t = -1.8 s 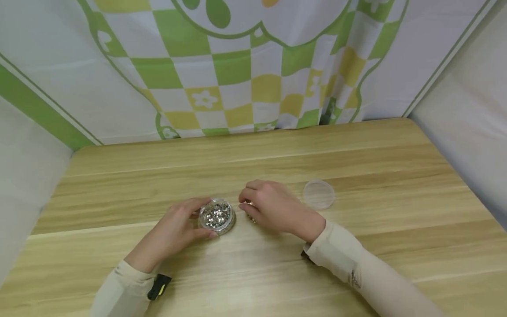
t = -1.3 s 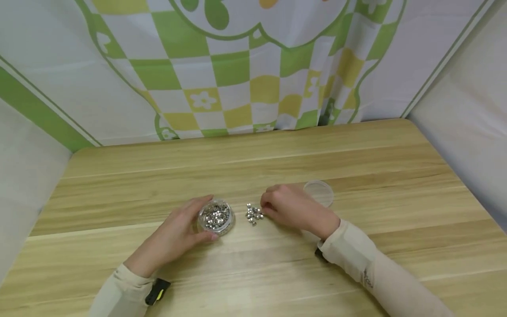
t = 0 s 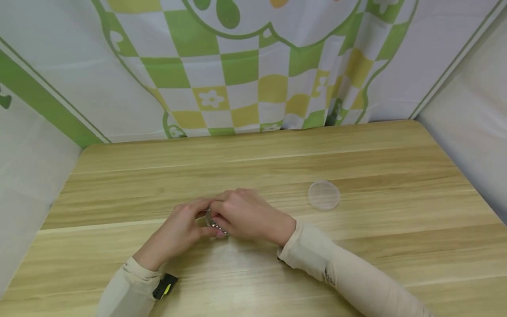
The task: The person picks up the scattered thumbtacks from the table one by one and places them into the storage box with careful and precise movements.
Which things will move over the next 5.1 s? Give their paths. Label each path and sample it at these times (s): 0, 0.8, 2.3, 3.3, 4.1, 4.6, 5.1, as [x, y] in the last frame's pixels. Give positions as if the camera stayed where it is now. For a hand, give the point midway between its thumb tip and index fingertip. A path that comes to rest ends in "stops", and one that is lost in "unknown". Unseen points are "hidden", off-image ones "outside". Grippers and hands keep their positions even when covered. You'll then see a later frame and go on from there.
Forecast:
silver thumbtack: hidden hidden hidden [259, 205] [228, 209] hidden hidden
right hand: [213, 218] [250, 206] [208, 214] [256, 204] [227, 210] [216, 215] [247, 198]

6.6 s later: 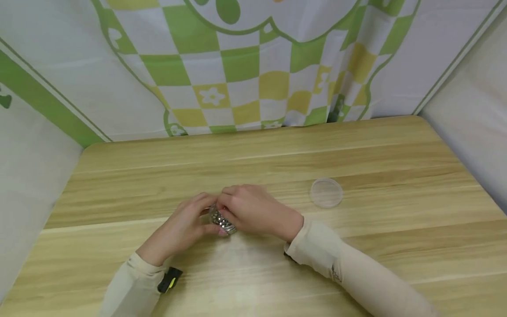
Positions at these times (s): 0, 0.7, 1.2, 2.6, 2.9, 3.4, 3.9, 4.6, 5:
silver thumbtack: hidden hidden [263, 211] [220, 208] hidden hidden hidden hidden hidden
right hand: [217, 210] [238, 201] [260, 212] [217, 207] [244, 196] [257, 202] [242, 199] [215, 209] [235, 204]

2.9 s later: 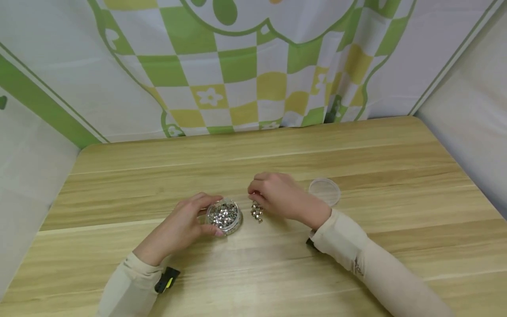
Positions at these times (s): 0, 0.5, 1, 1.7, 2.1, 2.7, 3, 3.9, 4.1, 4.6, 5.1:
silver thumbtack: hidden hidden hidden hidden hidden [260, 205] [259, 203] [217, 204] hidden hidden hidden
right hand: [242, 196] [255, 202] [240, 199] [213, 210] [233, 205] [257, 207] [257, 205] [213, 204] [222, 202] [255, 208] [259, 208]

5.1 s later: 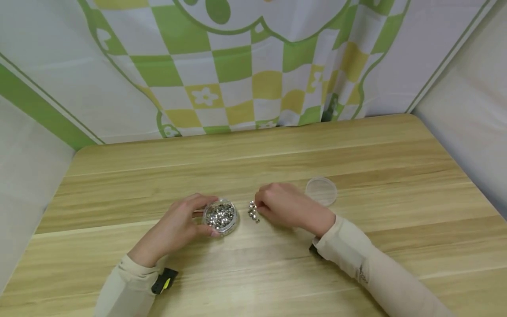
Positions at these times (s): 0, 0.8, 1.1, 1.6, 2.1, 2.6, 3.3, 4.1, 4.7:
silver thumbtack: [256, 206] [214, 213] hidden hidden hidden hidden hidden hidden hidden
silver thumbtack: hidden hidden hidden [252, 204] [252, 205] [215, 203] hidden hidden hidden
silver thumbtack: hidden hidden hidden hidden hidden hidden hidden [251, 205] [221, 202]
right hand: [255, 208] [212, 215] [223, 207] [251, 203] [251, 205] [212, 203] [221, 195] [245, 202] [218, 203]

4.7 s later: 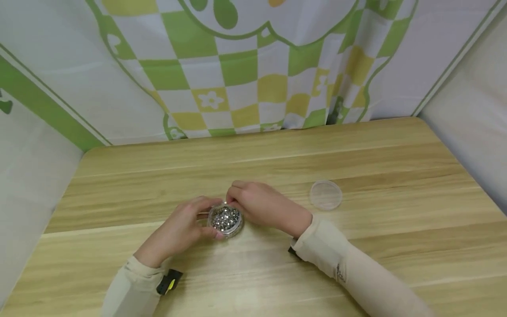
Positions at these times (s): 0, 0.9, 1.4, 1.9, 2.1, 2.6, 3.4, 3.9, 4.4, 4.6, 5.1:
silver thumbtack: hidden hidden hidden [260, 222] [255, 214] [222, 215] hidden hidden hidden hidden hidden
silver thumbtack: hidden hidden hidden hidden hidden hidden [255, 209] [254, 210] [242, 207] [221, 209] hidden
right hand: [223, 204] [226, 208] [255, 216] [258, 220] [251, 215] [220, 214] [246, 200] [253, 210] [239, 206] [221, 208] [221, 204]

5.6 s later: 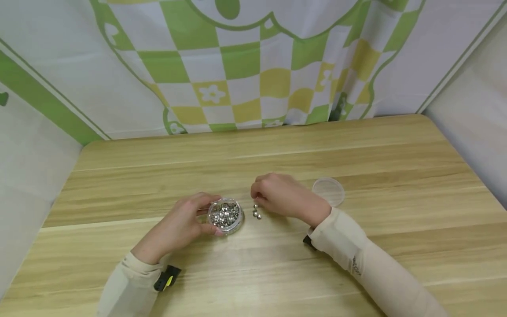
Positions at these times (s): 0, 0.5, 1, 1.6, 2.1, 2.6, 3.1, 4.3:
silver thumbtack: [255, 207] [255, 207] [217, 201] hidden hidden hidden hidden hidden
silver thumbtack: [259, 217] [259, 217] [259, 217] [259, 217] [259, 217] [259, 216] [241, 206] hidden
right hand: [249, 199] [250, 203] [214, 201] [214, 199] [243, 200] [255, 215] [238, 205] [242, 197]

